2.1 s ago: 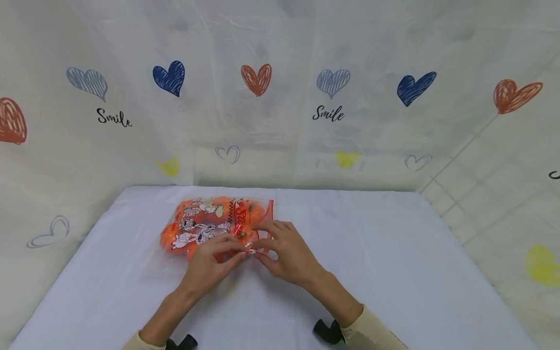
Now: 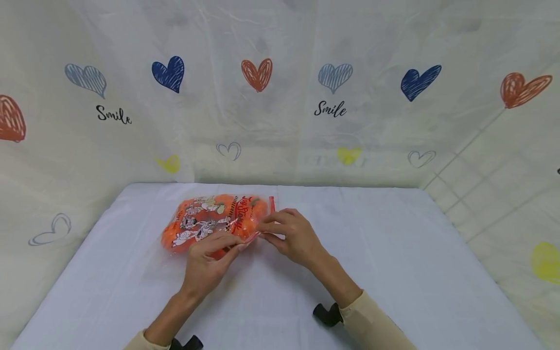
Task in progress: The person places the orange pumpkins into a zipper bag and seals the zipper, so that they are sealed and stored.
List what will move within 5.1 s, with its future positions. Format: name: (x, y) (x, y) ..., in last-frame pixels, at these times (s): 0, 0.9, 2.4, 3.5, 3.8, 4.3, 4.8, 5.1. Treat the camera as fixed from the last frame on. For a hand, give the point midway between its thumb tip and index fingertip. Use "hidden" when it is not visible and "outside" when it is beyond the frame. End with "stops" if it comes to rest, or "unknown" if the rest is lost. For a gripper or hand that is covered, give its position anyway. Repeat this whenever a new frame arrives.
right hand: (266, 234) (270, 232) (271, 229) (274, 220) (276, 215) (279, 211) stops

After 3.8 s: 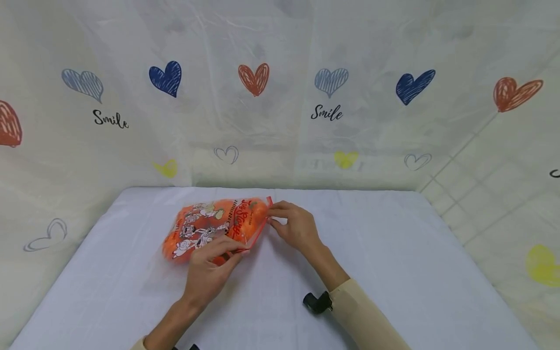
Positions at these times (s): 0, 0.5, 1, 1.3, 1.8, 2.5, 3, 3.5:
right hand: (274, 218) (277, 214) (277, 212) (277, 212) (277, 210) (280, 206) (281, 204) (282, 201)

